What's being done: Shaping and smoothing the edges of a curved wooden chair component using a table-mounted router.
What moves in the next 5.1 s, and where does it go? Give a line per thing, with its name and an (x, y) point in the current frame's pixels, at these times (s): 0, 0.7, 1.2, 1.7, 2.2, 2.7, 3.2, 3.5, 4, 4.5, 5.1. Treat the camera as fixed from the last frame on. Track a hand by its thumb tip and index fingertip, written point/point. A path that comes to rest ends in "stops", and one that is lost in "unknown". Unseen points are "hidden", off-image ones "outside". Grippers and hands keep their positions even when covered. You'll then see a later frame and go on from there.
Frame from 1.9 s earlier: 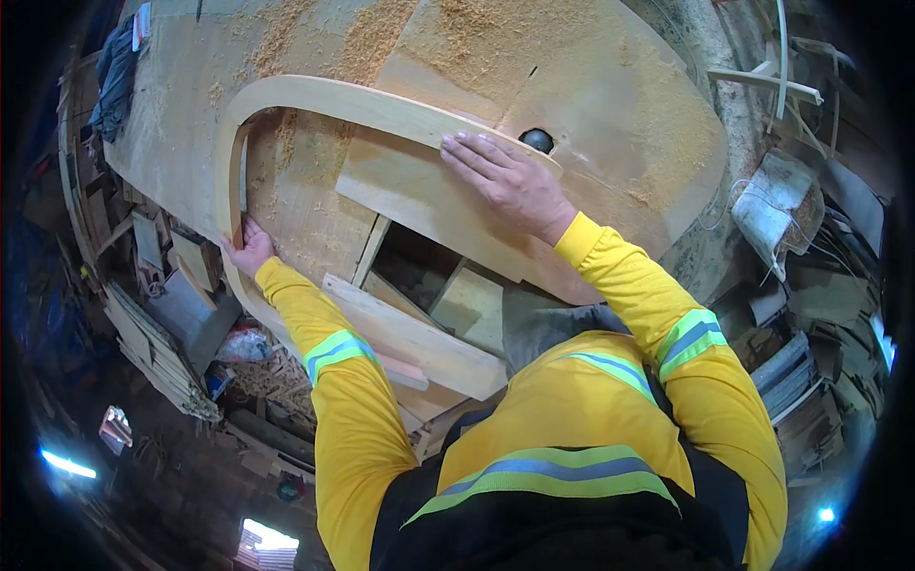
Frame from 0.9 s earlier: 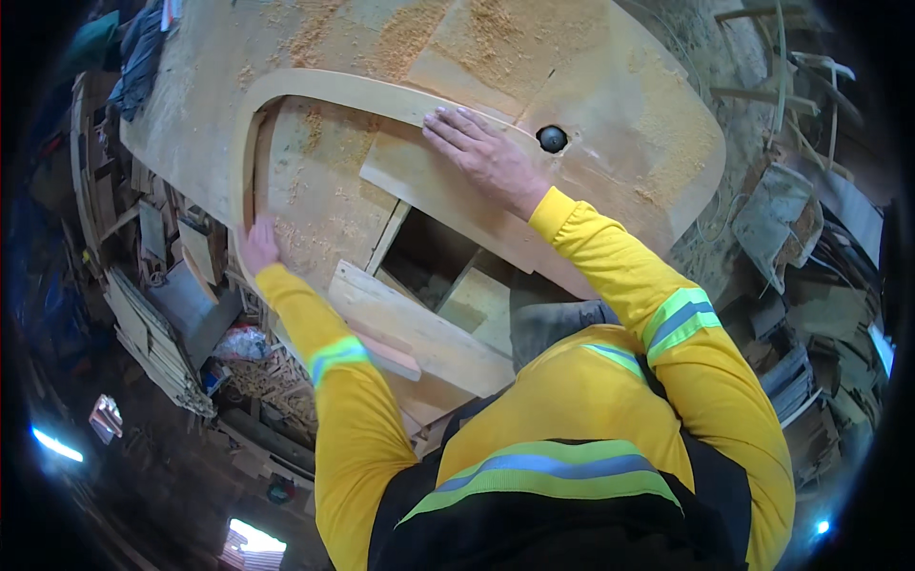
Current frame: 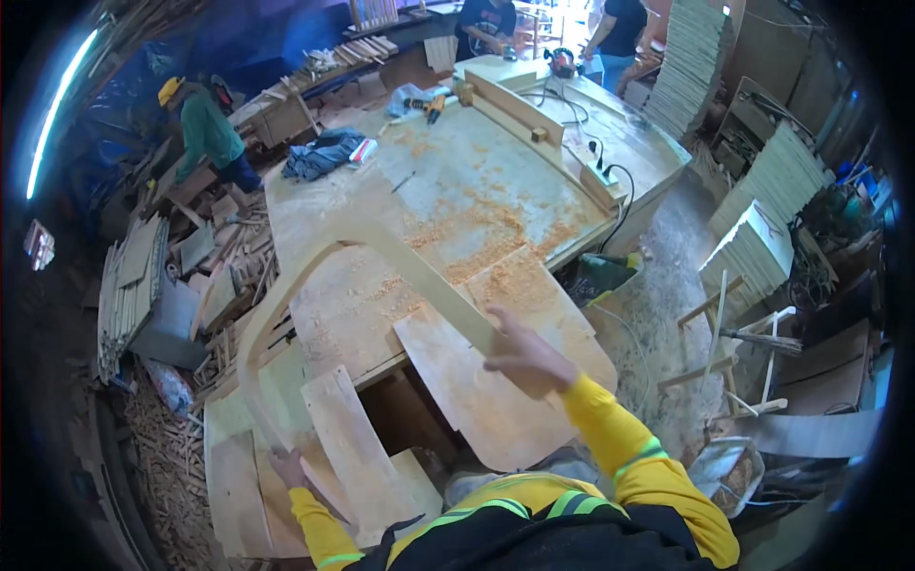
U-shaped wooden chair component: (283, 293) hidden outside outside outside outside outside outside outside outside outside
left hand: (296, 453)/(271, 447) (266, 476)/(259, 466) (330, 492)/(309, 478) (348, 536)/(329, 491) (378, 562)/(392, 514) (401, 552)/(420, 521) (384, 555)/(412, 531) outside/(396, 547) outside/(342, 569) outside outside/(333, 563)
right hand: (486, 367)/(492, 317) (718, 277)/(681, 284) (691, 313)/(675, 298) (734, 426)/(708, 425) (793, 314)/(773, 318) (757, 321)/(755, 306) (744, 322)/(733, 313) (754, 337)/(726, 322) (799, 333)/(773, 322) (847, 318)/(804, 306) (824, 307)/(788, 346)

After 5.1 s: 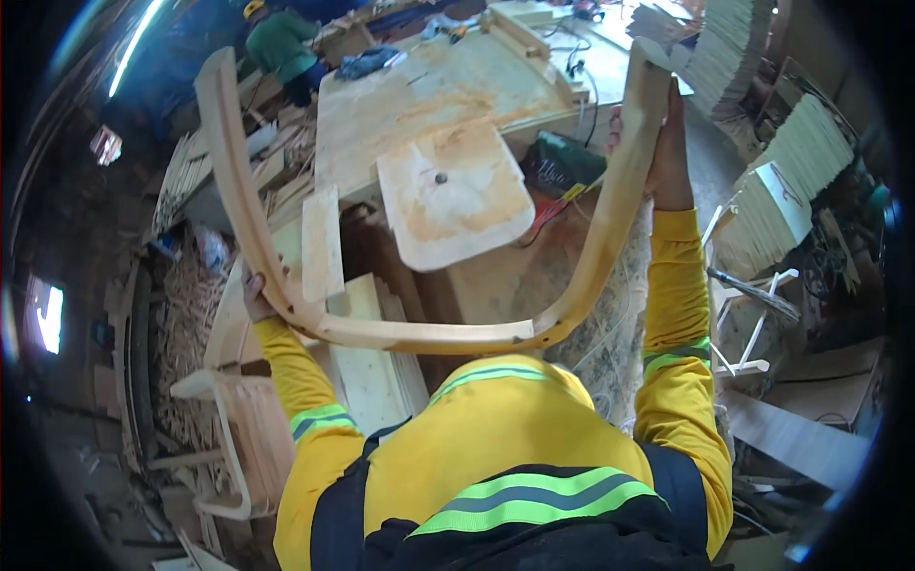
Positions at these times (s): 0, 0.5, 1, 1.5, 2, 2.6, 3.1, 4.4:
U-shaped wooden chair component: (426, 337) (436, 356) (425, 349) (394, 324) (326, 251) (299, 319) (311, 358) (338, 229)
left hand: (257, 277)/(253, 247) (315, 281)/(306, 276) (317, 293)/(310, 293) (273, 285)/(265, 286) (191, 289)/(187, 293) (148, 392)/(122, 323) (128, 352)/(143, 320) (300, 332)/(275, 323)
right hand: (674, 84)/(617, 111) (613, 106)/(575, 125) (547, 84)/(511, 99) (515, 46)/(503, 58) outside outside (461, 15)/(421, 10) (441, 237)/(440, 213)

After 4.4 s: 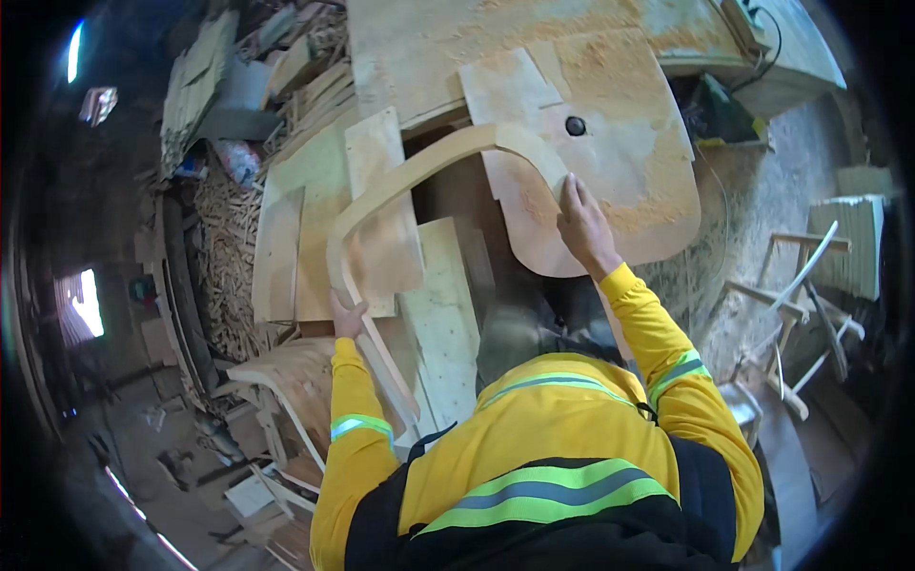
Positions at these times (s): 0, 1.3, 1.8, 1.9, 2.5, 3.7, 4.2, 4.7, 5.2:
U-shaped wooden chair component: (405, 176) (426, 130) (426, 128) (424, 127) (427, 120) (422, 105) (418, 98) (411, 86) (406, 77)
left hand: (365, 303)/(331, 289) (358, 252)/(327, 245) (364, 258)/(344, 255) (359, 249)/(340, 247) (359, 240)/(341, 232) (352, 234)/(334, 227) (351, 225)/(332, 220) (344, 212)/(327, 205) (337, 200)/(322, 200)
right hand: (569, 214)/(571, 177) (575, 200)/(574, 169) (583, 214)/(577, 189) (583, 213)/(576, 188) (584, 208)/(578, 182) (571, 184)/(566, 159) (564, 171)/(559, 148) (552, 149)/(548, 128) (542, 139)/(539, 120)

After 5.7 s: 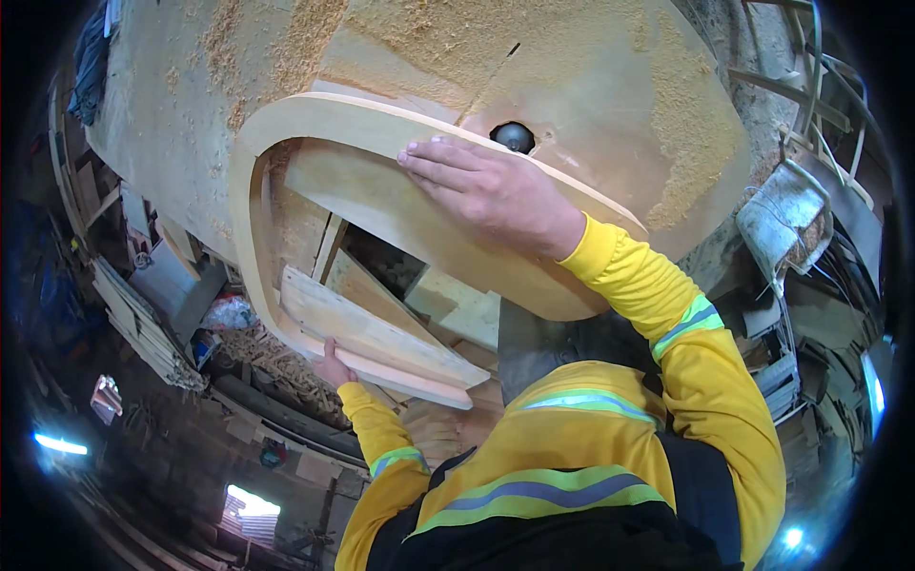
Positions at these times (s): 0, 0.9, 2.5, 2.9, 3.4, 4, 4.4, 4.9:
U-shaped wooden chair component: (244, 228) (223, 221) (203, 219) (195, 218) (194, 238) hidden hidden outside
left hand: (330, 338)/(320, 340) (309, 330)/(303, 334) (287, 318)/(282, 327) (279, 314)/(277, 320) (255, 337)/(246, 336) outside outside outside
right hand: (451, 195)/(419, 167) (393, 175)/(362, 147) (328, 155)/(307, 138) (314, 152)/(295, 136) (263, 179)/(232, 154) unknown

